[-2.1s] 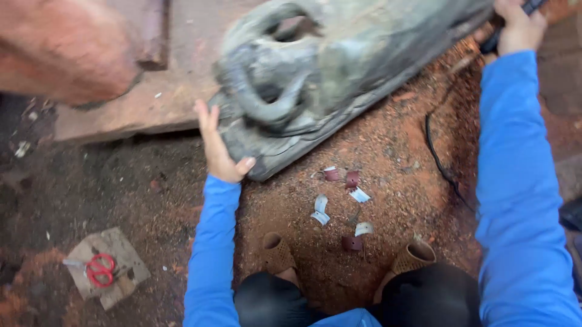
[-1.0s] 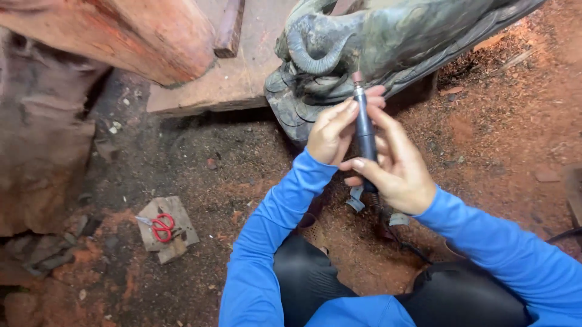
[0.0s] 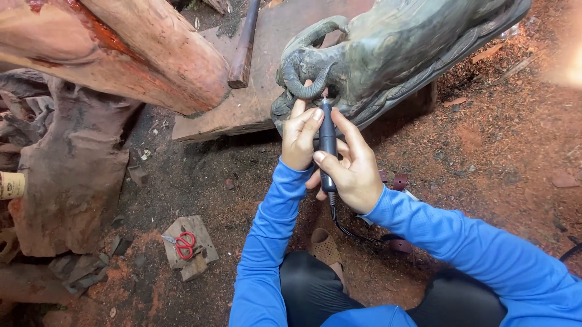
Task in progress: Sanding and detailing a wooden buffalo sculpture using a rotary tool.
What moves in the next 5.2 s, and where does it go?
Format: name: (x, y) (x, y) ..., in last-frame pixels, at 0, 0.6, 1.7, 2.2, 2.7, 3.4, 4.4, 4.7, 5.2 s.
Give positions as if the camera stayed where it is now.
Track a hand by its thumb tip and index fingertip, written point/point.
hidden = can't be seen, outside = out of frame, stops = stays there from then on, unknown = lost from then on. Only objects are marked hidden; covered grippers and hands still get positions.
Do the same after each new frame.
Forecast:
dark corded rotary tool: (327, 144) (325, 145) (316, 144) (337, 143) (330, 140) (332, 138) stops
left hand: (320, 112)/(336, 108) (324, 117)/(341, 107) (317, 112)/(337, 110) (327, 113)/(341, 106) (321, 114)/(338, 108) (321, 113)/(339, 108) (325, 113)/(340, 97) stops
right hand: (322, 155)/(335, 112) (320, 158)/(336, 111) (305, 155)/(336, 111) (337, 148)/(342, 110) (330, 147)/(340, 107) (331, 144)/(342, 105) (338, 144)/(343, 105) (334, 143)/(343, 102) (333, 144)/(343, 102)

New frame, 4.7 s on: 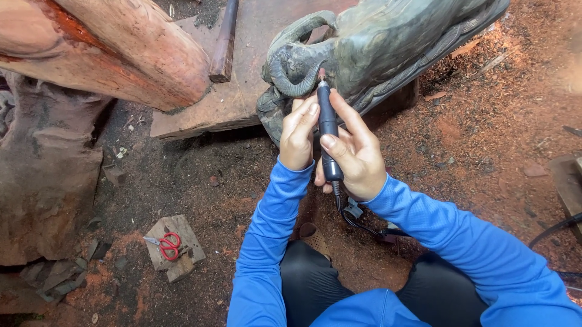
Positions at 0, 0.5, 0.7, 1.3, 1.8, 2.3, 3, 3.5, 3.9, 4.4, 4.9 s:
dark corded rotary tool: (328, 129) (329, 128) (331, 135) (310, 137) (315, 137) (310, 135) (333, 128) (343, 110) (332, 108) (346, 96) (348, 97)
left hand: (318, 107)/(331, 90) (319, 108)/(330, 87) (319, 109)/(331, 92) (293, 116)/(309, 108) (302, 114)/(314, 103) (301, 118)/(315, 107) (318, 112)/(329, 97) (323, 98)/(332, 87) (313, 101)/(322, 85) (331, 89)/(335, 75) (336, 87)/(340, 74)
right hand: (330, 137)/(337, 94) (329, 138)/(337, 94) (332, 147)/(337, 99) (314, 153)/(299, 111) (309, 152)/(307, 111) (309, 157)/(306, 116) (336, 149)/(323, 107) (344, 130)/(320, 88) (335, 130)/(309, 92) (344, 127)/(320, 78) (348, 125)/(329, 74)

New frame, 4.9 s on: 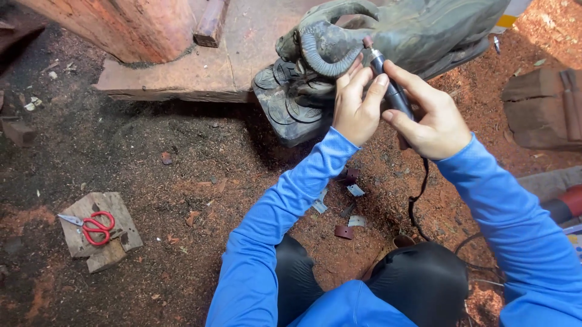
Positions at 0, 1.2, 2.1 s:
dark corded rotary tool: (394, 94) (400, 85) (357, 87)
left hand: (382, 82)/(383, 71) (394, 82)/(399, 82) (359, 76)/(355, 76)
right hand: (392, 120)/(389, 67) (390, 110)/(413, 65) (349, 97)/(364, 58)

